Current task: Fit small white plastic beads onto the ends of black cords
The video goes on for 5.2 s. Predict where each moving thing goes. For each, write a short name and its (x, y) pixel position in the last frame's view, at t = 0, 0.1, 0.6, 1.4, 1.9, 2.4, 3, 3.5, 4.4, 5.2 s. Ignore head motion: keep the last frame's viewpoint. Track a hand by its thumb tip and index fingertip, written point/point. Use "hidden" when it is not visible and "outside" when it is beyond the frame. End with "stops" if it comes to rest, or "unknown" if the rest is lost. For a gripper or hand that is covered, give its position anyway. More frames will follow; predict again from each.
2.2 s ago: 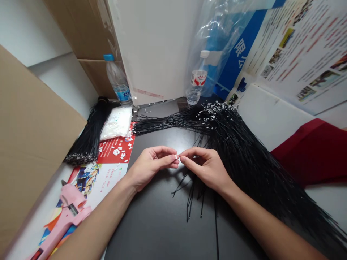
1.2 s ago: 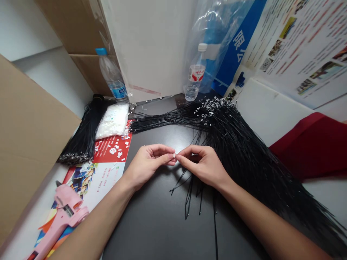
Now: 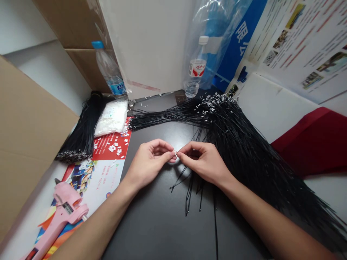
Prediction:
thin black cord: (178, 152) (178, 153) (178, 153) (178, 152) (175, 150) (174, 131) (153, 122) hidden hidden hidden
small white plastic bead: (175, 153) (175, 153) hidden hidden hidden (151, 129) hidden hidden hidden hidden
left hand: (181, 153)/(172, 152) (182, 153)/(172, 151) (179, 151)/(170, 152) (178, 149)/(167, 152) (175, 147)/(164, 151) (152, 127)/(144, 129) (113, 131)/(123, 129) (163, 153)/(167, 146) (161, 145)/(164, 148) (155, 141)/(157, 144)
right hand: (178, 154)/(177, 158) (178, 155)/(178, 159) (177, 154)/(176, 158) (178, 152)/(178, 156) (175, 151)/(174, 155) (198, 137)/(198, 140) (185, 127)/(186, 127) (140, 123)/(137, 124) unknown

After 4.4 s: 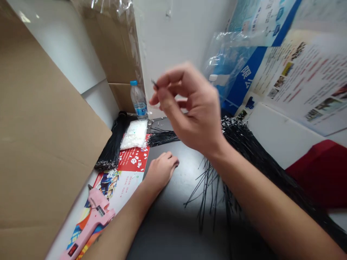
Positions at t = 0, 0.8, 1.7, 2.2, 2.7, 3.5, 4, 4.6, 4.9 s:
thin black cord: (156, 85) (187, 163) (191, 166) (189, 162) (189, 163) (189, 162) (190, 162) (189, 168) (190, 172)
left hand: (176, 163)/(178, 165) (170, 159)/(172, 161) (178, 165)/(180, 165) (189, 165)/(188, 165) (189, 165)/(187, 166) (184, 162)/(184, 159) (186, 163)/(184, 161) (189, 171)/(187, 167) (190, 174)/(187, 170)
right hand: (164, 92)/(154, 92) (190, 166)/(187, 167) (193, 166)/(193, 167) (187, 164)/(188, 165) (187, 164)/(187, 165) (189, 164)/(188, 164) (192, 163)/(189, 165) (189, 169)/(189, 174) (189, 172)/(189, 178)

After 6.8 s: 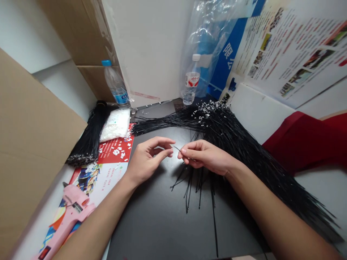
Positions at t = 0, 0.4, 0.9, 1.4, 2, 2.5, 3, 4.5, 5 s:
left hand: (174, 151)/(174, 145) (170, 145)/(167, 141) (173, 150)/(172, 147) (173, 148)/(172, 147) (175, 149)/(173, 149) (176, 150)/(175, 148) (176, 151)/(175, 149) (177, 154)/(176, 151) (176, 152)/(174, 152)
right hand: (179, 151)/(179, 160) (179, 147)/(178, 153) (178, 149)/(176, 153) (179, 148)/(177, 152) (174, 149)/(173, 154) (175, 150)/(173, 154) (175, 149)/(175, 154) (175, 154)/(177, 159) (176, 154)/(178, 158)

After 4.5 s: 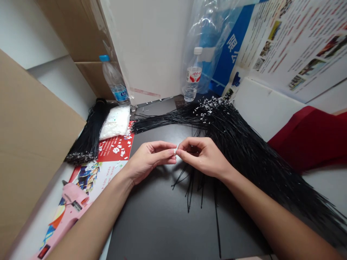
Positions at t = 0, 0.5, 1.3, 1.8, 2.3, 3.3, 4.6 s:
thin black cord: (178, 150) (177, 151) (178, 153) (177, 152) (177, 151) (176, 150) (169, 143)
small white plastic bead: (175, 151) (174, 151) (174, 153) (175, 153) (174, 152) (174, 149) (157, 138)
left hand: (177, 152)/(177, 148) (177, 150)/(175, 150) (177, 153)/(177, 151) (177, 153)/(177, 152) (178, 151)/(176, 150) (178, 148)/(174, 148) (161, 135)/(157, 136)

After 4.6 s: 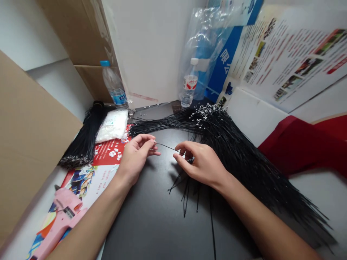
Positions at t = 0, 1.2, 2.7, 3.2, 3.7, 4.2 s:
right hand: (176, 156)/(177, 154) (188, 140)/(191, 138) unknown

